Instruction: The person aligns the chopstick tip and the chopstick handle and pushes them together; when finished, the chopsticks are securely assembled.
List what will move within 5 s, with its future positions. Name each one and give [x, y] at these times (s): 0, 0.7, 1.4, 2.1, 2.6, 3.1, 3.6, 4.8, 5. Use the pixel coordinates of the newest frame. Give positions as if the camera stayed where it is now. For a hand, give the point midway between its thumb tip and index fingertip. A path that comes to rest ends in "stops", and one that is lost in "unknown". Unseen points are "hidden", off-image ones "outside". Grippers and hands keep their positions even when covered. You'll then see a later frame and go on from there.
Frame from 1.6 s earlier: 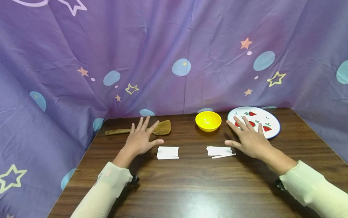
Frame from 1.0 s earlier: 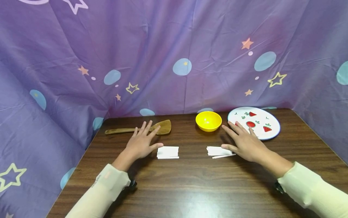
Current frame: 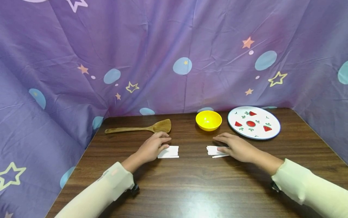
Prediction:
white chopstick handle: hidden hidden [169, 147] [170, 146] [176, 144] [180, 143] [181, 142] [184, 143] [184, 143]
white chopstick tip: hidden hidden [216, 147] [215, 145] [211, 142] [204, 142] stops
left hand: [175, 141] [178, 146] [178, 147] [179, 145] [186, 143] [191, 142] [193, 141] [196, 143] [197, 144]
right hand: [219, 142] [216, 147] [217, 147] [217, 144] [212, 141] [203, 141] [200, 142] [203, 145] [203, 145]

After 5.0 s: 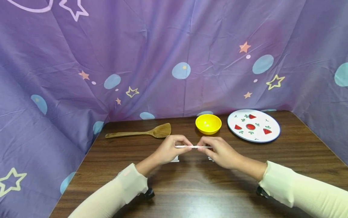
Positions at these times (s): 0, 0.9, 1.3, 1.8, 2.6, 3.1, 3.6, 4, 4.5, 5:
white chopstick handle: [184, 147] [184, 147] [185, 148] [185, 149] [185, 148] [182, 155] [188, 161] [183, 164] [160, 170] [141, 174]
white chopstick tip: [202, 147] [202, 147] [202, 148] [202, 148] [204, 145] [197, 137] [190, 135] [185, 138] [164, 145] [144, 152]
left hand: [197, 147] [196, 147] [197, 148] [198, 149] [196, 145] [194, 146] [195, 146] [191, 148] [169, 156] [151, 161]
right hand: [202, 148] [201, 148] [201, 150] [201, 150] [202, 147] [202, 133] [192, 127] [193, 129] [205, 145] [213, 150]

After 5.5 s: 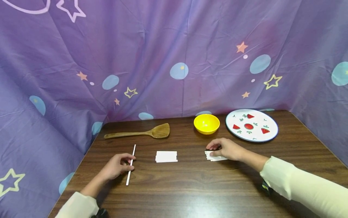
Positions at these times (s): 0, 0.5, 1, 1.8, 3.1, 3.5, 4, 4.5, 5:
white chopstick handle: hidden hidden hidden hidden [169, 150] [172, 147] [178, 147] [182, 147] [183, 147]
white chopstick tip: hidden hidden hidden hidden [214, 149] [210, 146] [202, 146] stops
left hand: [141, 162] [139, 162] [144, 157] [175, 148] [177, 150] [182, 145] [190, 145] [192, 145] [194, 146]
right hand: [212, 150] [212, 152] [212, 152] [213, 152] [212, 149] [209, 146] [203, 147] [199, 146] [199, 146]

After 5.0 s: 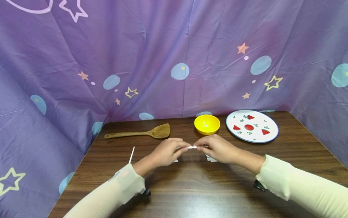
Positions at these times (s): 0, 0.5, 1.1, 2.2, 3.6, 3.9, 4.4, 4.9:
white chopstick handle: [183, 148] [182, 147] [182, 147] [184, 149] [185, 152] [185, 157] [187, 169] [180, 175]
white chopstick tip: [201, 147] [200, 146] [200, 147] [200, 148] [199, 142] [197, 139] [190, 140] [182, 147]
left hand: [194, 147] [192, 147] [193, 147] [194, 148] [190, 148] [191, 152] [194, 152] [188, 158]
right hand: [200, 147] [201, 147] [202, 147] [200, 147] [200, 142] [198, 136] [194, 132] [201, 139]

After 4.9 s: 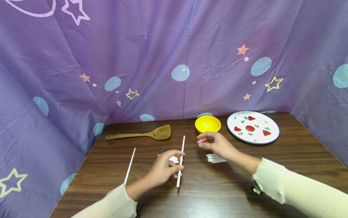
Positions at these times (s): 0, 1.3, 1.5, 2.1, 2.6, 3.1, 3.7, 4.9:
white chopstick handle: [179, 174] [136, 181] [136, 180] [134, 179] [133, 180] [135, 172] stops
white chopstick tip: [183, 148] [141, 158] [141, 158] [138, 158] stops
left hand: [189, 159] [148, 167] [148, 166] [145, 167] [145, 166] [164, 156] [179, 154] [178, 155]
right hand: [202, 140] [215, 152] stops

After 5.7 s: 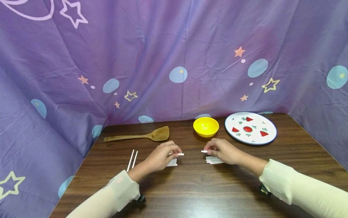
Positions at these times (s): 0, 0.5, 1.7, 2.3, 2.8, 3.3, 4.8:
white chopstick handle: [175, 155] [181, 154] [183, 154] [183, 153] [184, 154] [184, 155] [181, 155]
white chopstick tip: [210, 151] [202, 152] [200, 154] [199, 153] [200, 154] [199, 155] [198, 150]
left hand: [185, 153] [191, 152] [193, 153] [193, 153] [194, 154] [195, 155] [191, 152]
right hand: [210, 151] [203, 151] [200, 155] [199, 154] [198, 155] [197, 156] [197, 151]

